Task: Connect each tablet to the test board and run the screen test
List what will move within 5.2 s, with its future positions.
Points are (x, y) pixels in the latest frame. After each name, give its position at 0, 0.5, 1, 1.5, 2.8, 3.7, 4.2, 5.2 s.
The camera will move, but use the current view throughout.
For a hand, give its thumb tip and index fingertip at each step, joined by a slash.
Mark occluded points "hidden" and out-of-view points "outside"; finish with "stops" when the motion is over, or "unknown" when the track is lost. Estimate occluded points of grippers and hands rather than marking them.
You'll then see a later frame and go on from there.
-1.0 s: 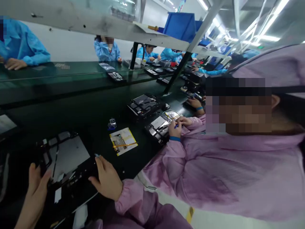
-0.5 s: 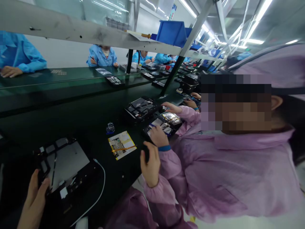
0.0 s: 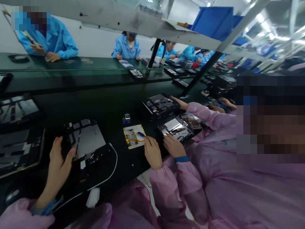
tablet screen assembly with silver back: (87, 143) (85, 137) (85, 137) (85, 137) (85, 137) (87, 128) (71, 99) (12, 106)
tablet screen assembly with taped back: (17, 151) (17, 151) (17, 151) (17, 151) (17, 151) (17, 151) (17, 151) outside
blue plastic pry tool: (142, 135) (140, 140) (137, 145) (119, 149) (125, 150) (148, 131) stops
left hand: (75, 150)/(64, 137) (110, 153)/(116, 149) (117, 129)/(118, 128) (72, 155)/(84, 145) (58, 160)/(63, 150) (78, 136)/(79, 136) (75, 99)/(79, 101) outside
right hand: (145, 143)/(144, 137) (120, 153)/(117, 151) (139, 150)/(136, 138) (103, 149)/(100, 150) (114, 141)/(114, 139) (105, 130)/(105, 124) (110, 139)/(109, 135) (44, 135)/(45, 140)

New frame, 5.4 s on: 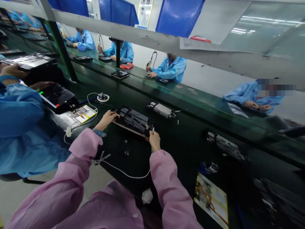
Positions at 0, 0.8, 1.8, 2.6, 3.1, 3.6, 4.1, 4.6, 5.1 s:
tablet screen assembly with taped back: (136, 126) (167, 160) (165, 157) (175, 161) (169, 161) (161, 162) (159, 157) stops
orange flex ribbon cable: (213, 210) (213, 210) (213, 210) hidden hidden hidden hidden hidden (198, 216)

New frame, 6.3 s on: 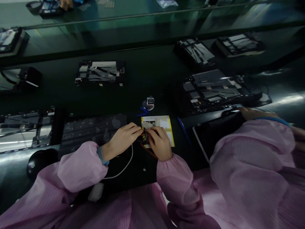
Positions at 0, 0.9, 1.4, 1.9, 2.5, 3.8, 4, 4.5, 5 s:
orange flex ribbon cable: (148, 151) (150, 151) (152, 152) (151, 152) (150, 151) (150, 170) (131, 147) (125, 137) (122, 139)
left hand: (136, 133)/(143, 130) (141, 132)/(144, 131) (142, 131)/(143, 132) (141, 132)/(143, 132) (141, 132)/(143, 132) (121, 147)/(125, 149) (119, 142)/(123, 143) (116, 139)/(121, 140) (116, 141)/(119, 140)
right hand: (151, 133)/(145, 130) (152, 135)/(145, 131) (153, 136)/(146, 132) (152, 136)/(145, 131) (150, 137)/(144, 131) (146, 162)/(138, 160) (132, 154)/(130, 153) (131, 135)/(122, 136) (123, 138)/(122, 141)

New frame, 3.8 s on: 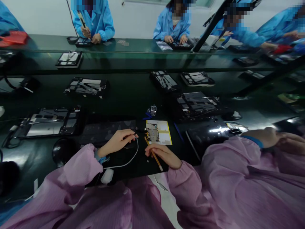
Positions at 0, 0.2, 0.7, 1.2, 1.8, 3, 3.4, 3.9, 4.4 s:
orange flex ribbon cable: (154, 155) (144, 135) (138, 133) (134, 135) (133, 138) (133, 138) (132, 139) stops
left hand: (134, 136)/(136, 139) (132, 132)/(134, 135) (131, 130)/(133, 132) (130, 132)/(132, 132) (130, 133)/(132, 133) stops
right hand: (152, 148)/(145, 148) (143, 139)/(141, 140) (140, 130)/(134, 129) (136, 130)/(134, 133) (135, 133)/(134, 136) stops

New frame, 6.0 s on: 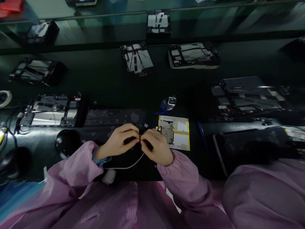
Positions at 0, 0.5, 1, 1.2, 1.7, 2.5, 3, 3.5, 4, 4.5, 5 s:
tablet screen assembly with taped back: (114, 125) (116, 129) (114, 131) (113, 131) (115, 131) (116, 129) (110, 126) (110, 127) (111, 127) (109, 131) (109, 131)
orange flex ribbon cable: (141, 138) (167, 146) stops
left hand: (138, 139)/(140, 140) (96, 131)/(95, 117) (84, 135)/(86, 126) (82, 133)/(84, 125) (82, 132)/(86, 125) (83, 127)/(86, 119) (80, 130)/(82, 119) (81, 131)/(83, 120) (80, 129)/(83, 120) (72, 148)/(79, 138) (75, 176)/(82, 172)
right hand: (143, 140)/(141, 143) (188, 145)/(180, 137) (177, 127)/(173, 123) (177, 127)/(173, 122) (177, 127)/(173, 121) (177, 162)/(175, 148) (118, 151)/(112, 142) (117, 147)/(110, 137) (132, 145)/(128, 134) (137, 154)/(143, 153) (144, 164)/(147, 166)

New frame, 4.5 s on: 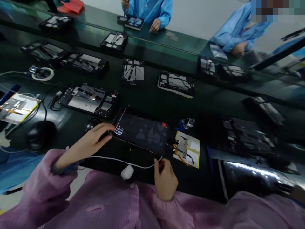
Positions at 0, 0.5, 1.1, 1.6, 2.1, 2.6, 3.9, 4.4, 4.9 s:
tablet screen assembly with taped back: (142, 133) (142, 133) (146, 136) (140, 140) (138, 141) (133, 138) (140, 139) stops
white USB cable: (137, 166) (138, 172) (140, 161) (134, 172) (133, 170) (132, 169) (139, 164) stops
left hand: (110, 138)/(115, 131) (103, 165)/(107, 163) (174, 135)/(170, 120) (173, 141)/(167, 138) (141, 123)/(140, 113) (122, 121)/(121, 113) (116, 120)/(121, 113) (117, 124)/(121, 115) (115, 120)/(121, 114)
right hand: (159, 160)/(162, 161) (164, 171)/(164, 174) (179, 158)/(174, 152) (169, 162)/(165, 157) (168, 162)/(164, 161) (167, 160)/(162, 158) (165, 152)/(165, 150) stops

